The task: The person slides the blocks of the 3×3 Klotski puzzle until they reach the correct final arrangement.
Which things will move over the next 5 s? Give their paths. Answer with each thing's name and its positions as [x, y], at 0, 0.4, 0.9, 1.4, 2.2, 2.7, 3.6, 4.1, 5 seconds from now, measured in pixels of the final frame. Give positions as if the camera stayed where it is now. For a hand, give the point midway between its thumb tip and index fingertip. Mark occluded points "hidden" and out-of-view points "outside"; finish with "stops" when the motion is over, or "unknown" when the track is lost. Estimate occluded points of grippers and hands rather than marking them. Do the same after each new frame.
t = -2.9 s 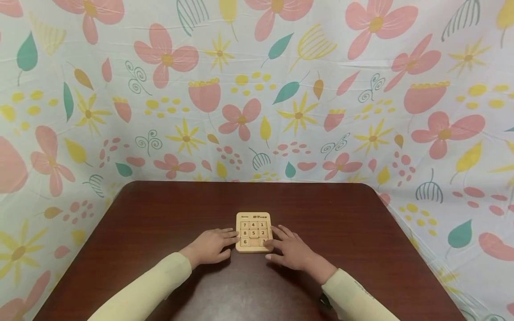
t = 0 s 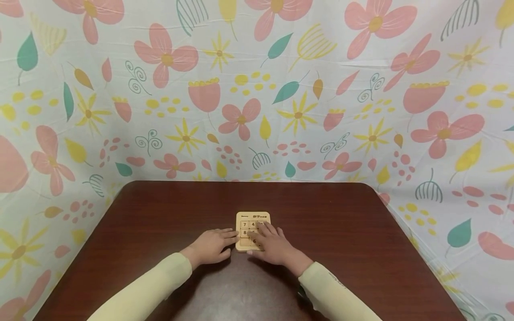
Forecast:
right hand: [256, 242] [256, 244] [257, 249] [257, 251] [258, 248] [259, 236] [255, 232] [255, 233] [255, 238]

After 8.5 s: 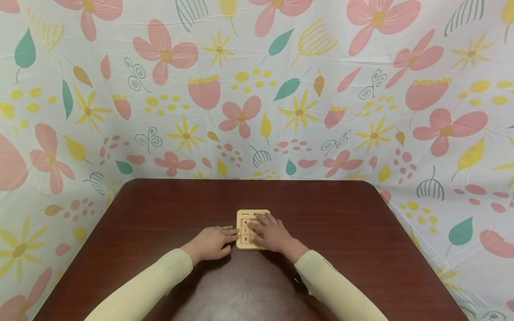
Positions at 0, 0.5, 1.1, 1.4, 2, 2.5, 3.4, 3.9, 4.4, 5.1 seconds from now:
right hand: [257, 231] [256, 231] [270, 228] [275, 228] [275, 230] [271, 230] [266, 230] [274, 232] [275, 240] [274, 242]

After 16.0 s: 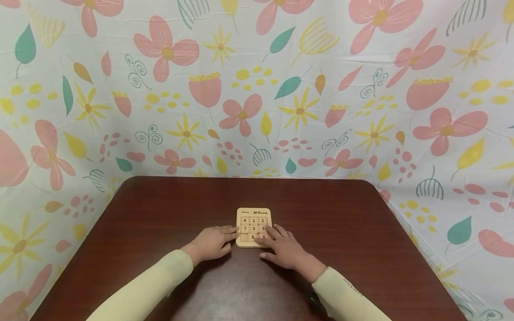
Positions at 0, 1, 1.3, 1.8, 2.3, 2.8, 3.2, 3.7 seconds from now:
right hand: [266, 247] [266, 244] [260, 239] [257, 238] [257, 239] stops

